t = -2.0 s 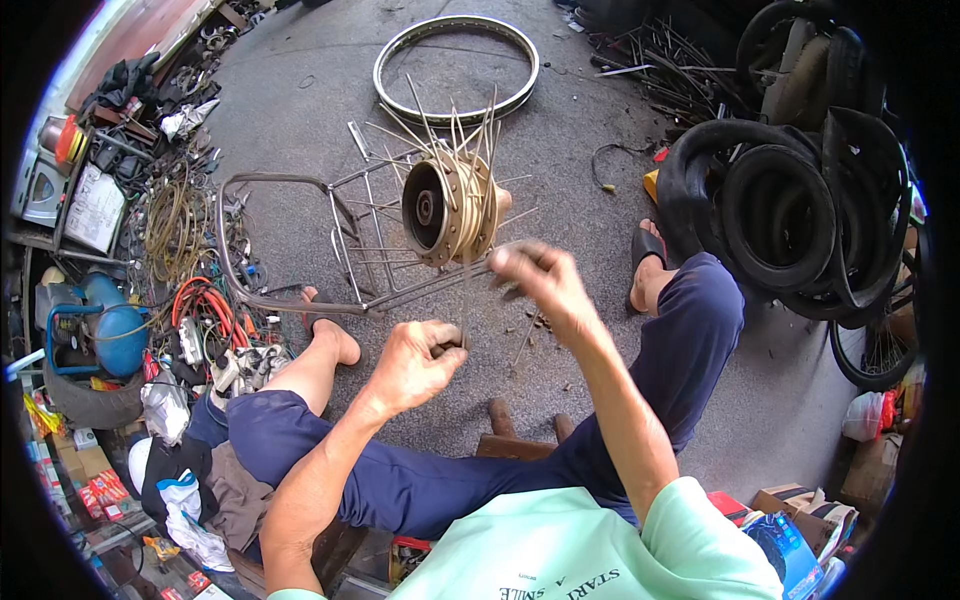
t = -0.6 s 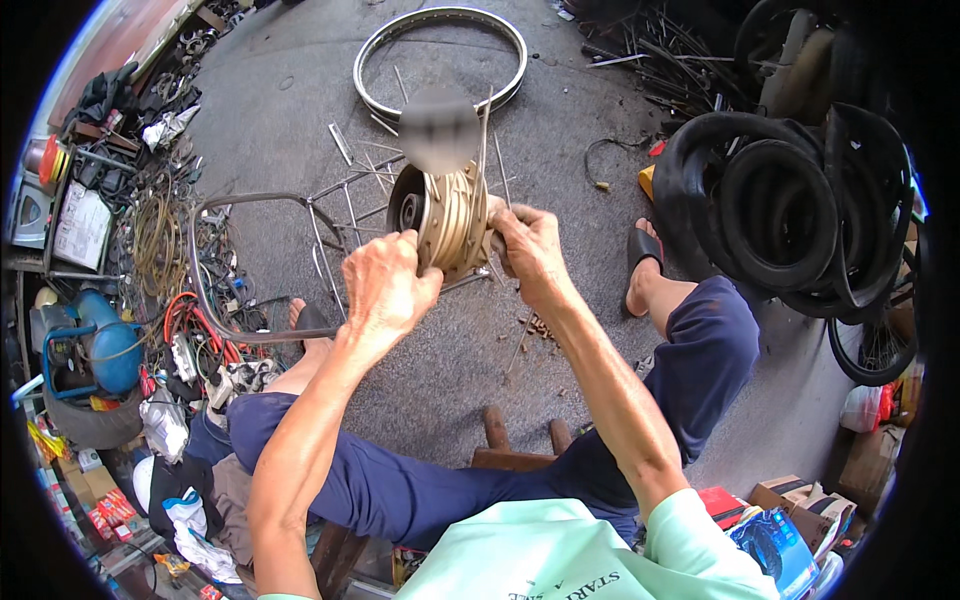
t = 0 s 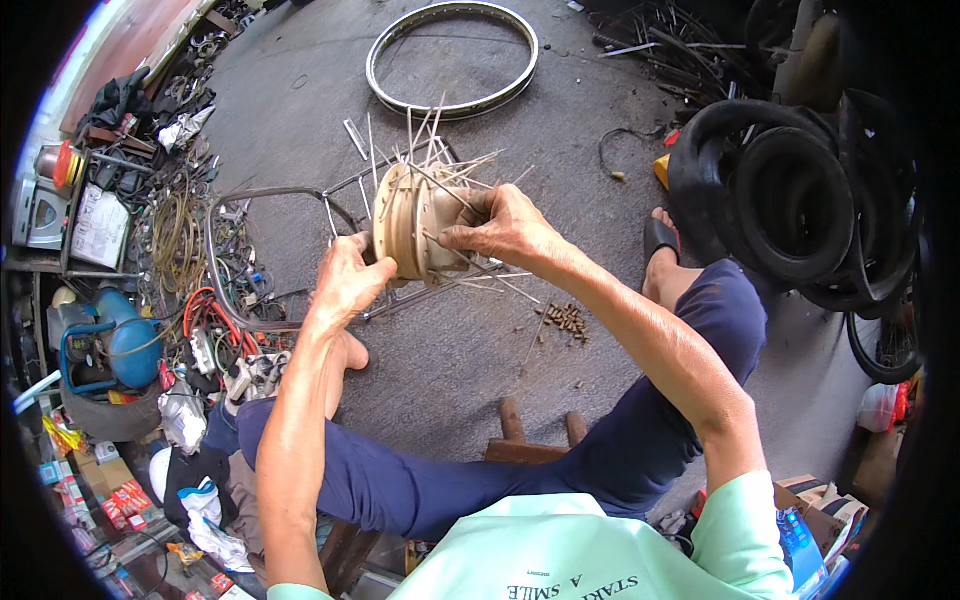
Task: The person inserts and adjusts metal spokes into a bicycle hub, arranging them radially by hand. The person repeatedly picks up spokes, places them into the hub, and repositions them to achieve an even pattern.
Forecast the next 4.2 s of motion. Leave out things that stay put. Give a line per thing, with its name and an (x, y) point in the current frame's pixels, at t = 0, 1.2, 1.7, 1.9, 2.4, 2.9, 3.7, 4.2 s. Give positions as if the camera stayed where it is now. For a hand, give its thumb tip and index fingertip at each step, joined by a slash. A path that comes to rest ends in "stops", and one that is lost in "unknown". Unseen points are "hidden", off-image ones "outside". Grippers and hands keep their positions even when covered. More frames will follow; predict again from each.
gold wheel hub with spokes: (423, 222) (421, 187) (417, 180) (420, 175) (419, 176) (418, 178) stops
left hand: (382, 264)/(385, 248) (379, 204)/(381, 176) (374, 197)/(374, 178) (377, 191)/(378, 179) (375, 196)/(376, 183) (375, 203)/(378, 183) (372, 214)/(374, 195) (372, 218)/(373, 196)
right hand: (448, 240)/(449, 231) (479, 177)/(470, 167) (472, 178)/(461, 177) (462, 182)/(452, 177) (448, 197)/(440, 188) (450, 185)/(459, 182) (466, 221)/(486, 217) (455, 219)/(466, 232)

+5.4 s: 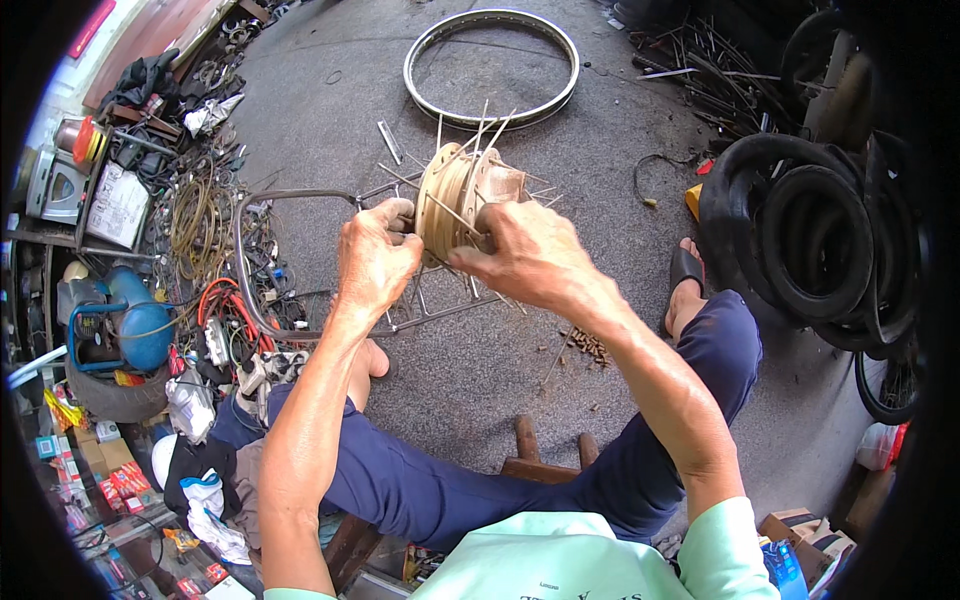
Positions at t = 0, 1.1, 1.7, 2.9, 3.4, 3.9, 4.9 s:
gold wheel hub with spokes: (465, 202) (459, 209) (457, 216) (473, 204) (478, 203) (469, 207) (461, 232)
thin metal spoke: (550, 369) (550, 369) hidden (560, 352) (572, 331) (633, 276) hidden
left hand: (414, 236)/(418, 215) (421, 229)/(417, 219) (421, 209)/(414, 201) (417, 222)/(412, 210) (416, 224)/(411, 214) (399, 163)/(424, 207) (390, 226)/(404, 244)
right hand: (477, 247)/(494, 239) (464, 218)/(466, 204) (449, 168)/(458, 162) (543, 380)/(553, 378) (556, 360)/(569, 362) (687, 283)/(681, 268) (460, 244)/(449, 195)

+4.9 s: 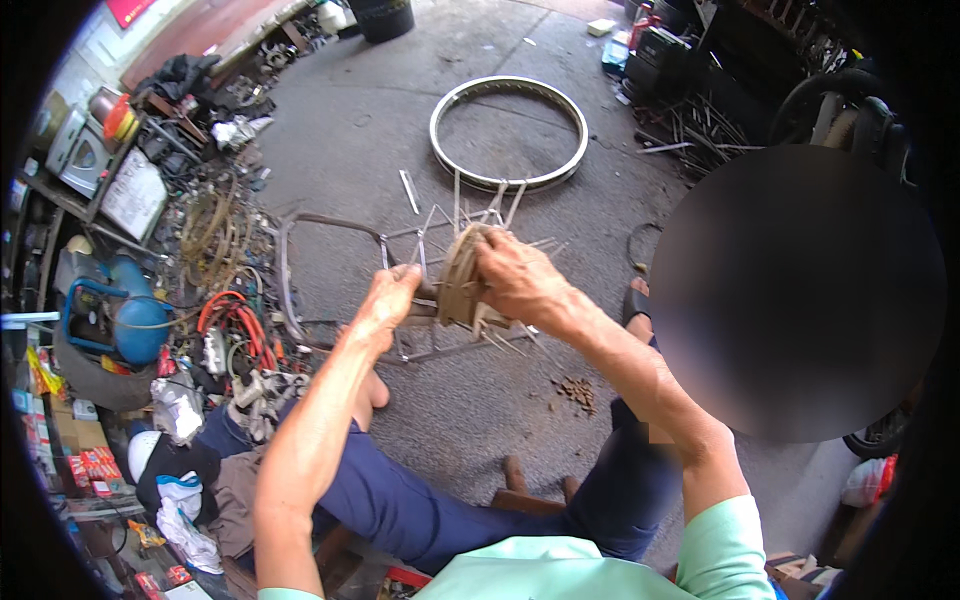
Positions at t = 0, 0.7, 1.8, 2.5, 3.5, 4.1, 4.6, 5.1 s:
gold wheel hub with spokes: (477, 277) (487, 251) (486, 250) (487, 251) (494, 243) (481, 228) (478, 214) (478, 254)
left hand: (416, 266)/(425, 283) (402, 261)/(410, 252) (392, 276)/(400, 265) (400, 263)/(407, 254) (443, 256)/(440, 258) (484, 239)/(480, 197) (460, 222)/(461, 228) (464, 252)/(446, 236)
right hand: (477, 287)/(472, 245) (494, 200)/(491, 200) (491, 199)/(492, 203) (492, 198)/(491, 201) (493, 247)/(489, 224) (481, 233)/(491, 225) (492, 218)/(498, 210) (498, 240)/(499, 228)

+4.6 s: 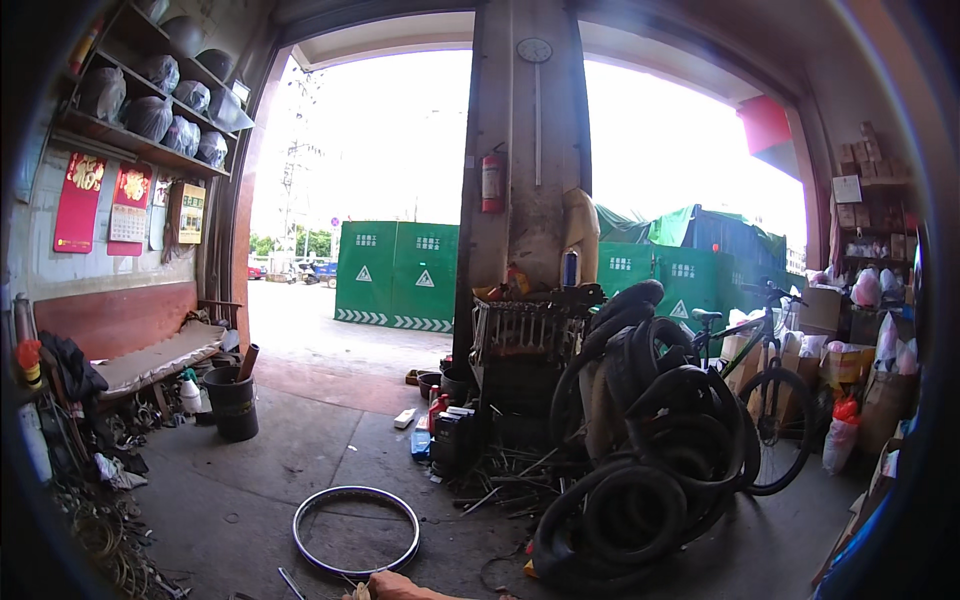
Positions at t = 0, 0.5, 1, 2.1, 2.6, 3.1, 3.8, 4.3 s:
gold wheel hub with spokes: (362, 594) outside outside stops
left hand: (355, 599)/outside outside outside stops
right hand: (371, 595)/(372, 590) outside/(380, 599) outside/(384, 599) outside/(381, 598) outside/(394, 598) stops

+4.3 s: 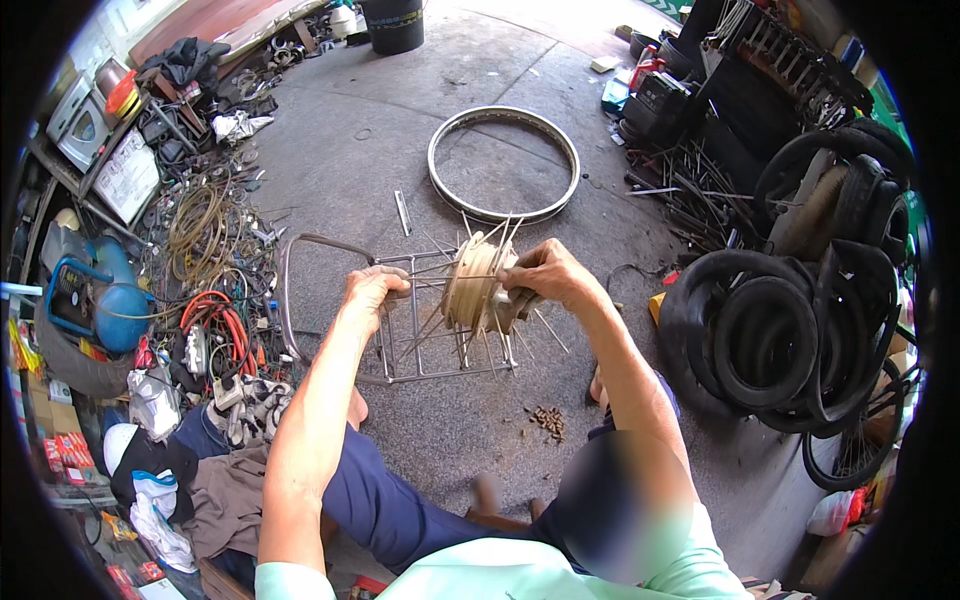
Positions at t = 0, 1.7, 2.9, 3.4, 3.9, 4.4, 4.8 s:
gold wheel hub with spokes: (483, 286) (486, 287) (490, 288) (483, 297) (479, 294) (513, 290) (564, 320)
left hand: (403, 276)/(405, 274) (454, 229)/(450, 228) (487, 249)/(477, 252) (483, 275)/(449, 279) (483, 262)/(441, 273) (515, 251)/(498, 259) (593, 336)/(580, 329)
right hand: (500, 275)/(509, 278) (550, 264)/(551, 282) (491, 344)/(505, 342) (483, 355)/(484, 334) (460, 360)/(455, 369) (504, 338)/(502, 346) (543, 408)/(532, 393)

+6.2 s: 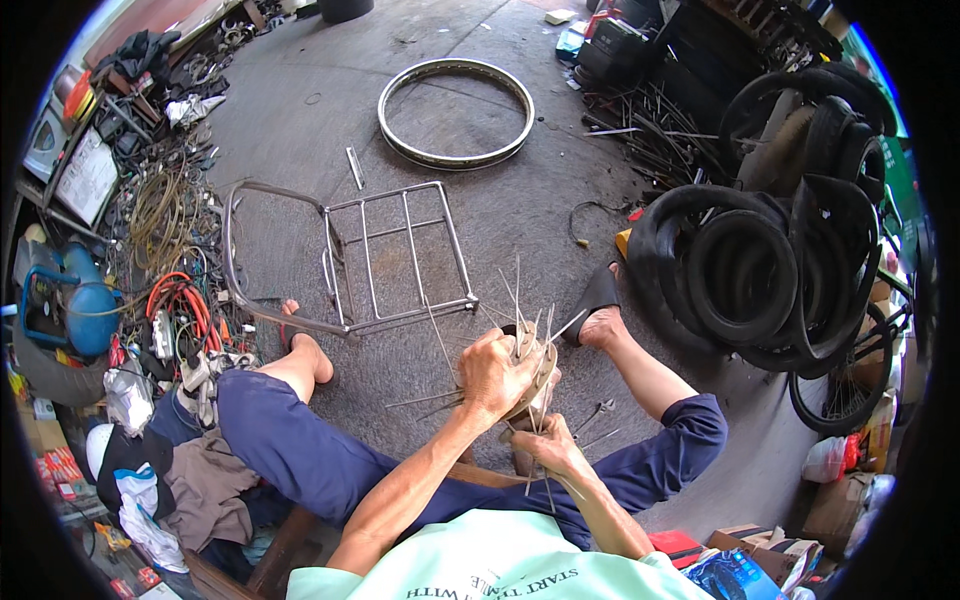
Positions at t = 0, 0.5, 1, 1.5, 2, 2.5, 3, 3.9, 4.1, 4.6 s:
gold wheel hub with spokes: (522, 375) (575, 340) (575, 395) (603, 427) (535, 388) (491, 389) (457, 363) stops
left hand: (539, 353)/(521, 350) (616, 350)/(592, 345) (618, 392)/(599, 393) (636, 423)/(618, 420) (575, 386)/(551, 380) (500, 356)/(476, 348) (439, 339)/(433, 337) (448, 338)/(438, 339) stops
right hand: (510, 436)/(506, 432) (585, 449)/(576, 432) (565, 484)/(558, 466) (573, 500)/(566, 489) (512, 466)/(504, 452) (490, 440)/(487, 448) (455, 427)/(457, 439) (488, 408)/(477, 400) (518, 386)/(516, 375) (492, 321)/(487, 337)

